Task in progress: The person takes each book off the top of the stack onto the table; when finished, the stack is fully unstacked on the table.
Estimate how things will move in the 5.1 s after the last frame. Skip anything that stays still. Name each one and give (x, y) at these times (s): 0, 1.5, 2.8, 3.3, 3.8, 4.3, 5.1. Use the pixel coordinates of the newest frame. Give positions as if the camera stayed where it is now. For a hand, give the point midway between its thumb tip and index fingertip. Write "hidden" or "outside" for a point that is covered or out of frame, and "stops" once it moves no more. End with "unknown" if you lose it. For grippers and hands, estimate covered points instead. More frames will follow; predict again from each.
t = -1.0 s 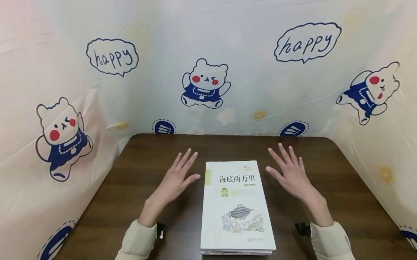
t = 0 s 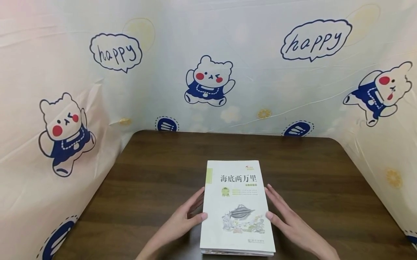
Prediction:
white book with submarine drawing: (236, 203) (223, 199) (163, 149) (153, 149) (152, 152) (154, 152) (156, 151)
left hand: (200, 201) (191, 198) (137, 148) (129, 150) (128, 155) (129, 152) (136, 153)
right hand: (260, 202) (252, 216) stops

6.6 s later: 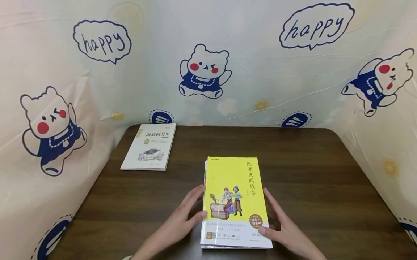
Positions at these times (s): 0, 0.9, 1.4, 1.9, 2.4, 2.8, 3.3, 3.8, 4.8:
yellow book: (235, 199) (229, 199) (224, 197) (217, 198) (212, 191) (208, 177) (207, 165) (203, 145) (194, 129)
left hand: (200, 199) (200, 206) (193, 203) (184, 202) (179, 194) (176, 181) (176, 167) (173, 147) (166, 130)
right hand: (255, 207) (250, 208) (247, 211) (251, 213) stops

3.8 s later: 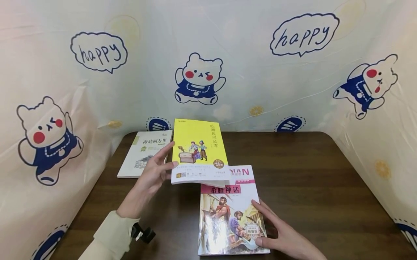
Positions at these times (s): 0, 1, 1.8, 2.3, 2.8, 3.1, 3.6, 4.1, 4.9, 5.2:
yellow book: (199, 150) (189, 134) (188, 151) (188, 152) (188, 152) (187, 152) stops
left hand: (169, 152) (162, 136) (165, 151) (166, 154) (171, 148) (175, 152) (189, 176) (198, 200) (197, 205) (197, 205)

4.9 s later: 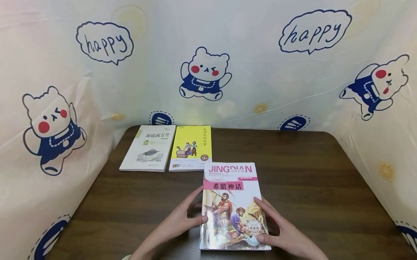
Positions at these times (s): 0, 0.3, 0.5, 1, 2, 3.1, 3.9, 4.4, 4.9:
pink and white JINGDIAN book: (233, 204) (233, 204) (233, 204) (234, 198) (213, 179) (208, 133) (224, 136) (226, 142) (234, 147)
left hand: (200, 201) (200, 201) (201, 201) (204, 196) (182, 176) (179, 130) (200, 130) (205, 136) (212, 145)

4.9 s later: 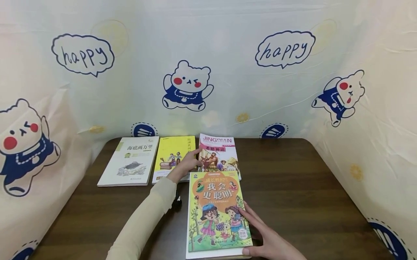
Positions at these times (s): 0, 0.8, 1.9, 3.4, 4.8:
left hand: (197, 154) (197, 158) (193, 157) (189, 229) (188, 228)

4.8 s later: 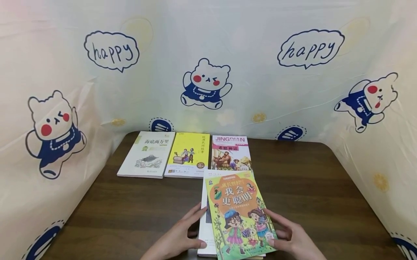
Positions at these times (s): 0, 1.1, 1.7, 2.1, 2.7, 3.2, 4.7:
green and orange children's book: (238, 212) (271, 193) (282, 171) (283, 167) (275, 160) (273, 159) (270, 160)
right hand: (259, 225) (291, 202) (300, 180) (299, 172) (288, 166) (287, 166) (278, 162)

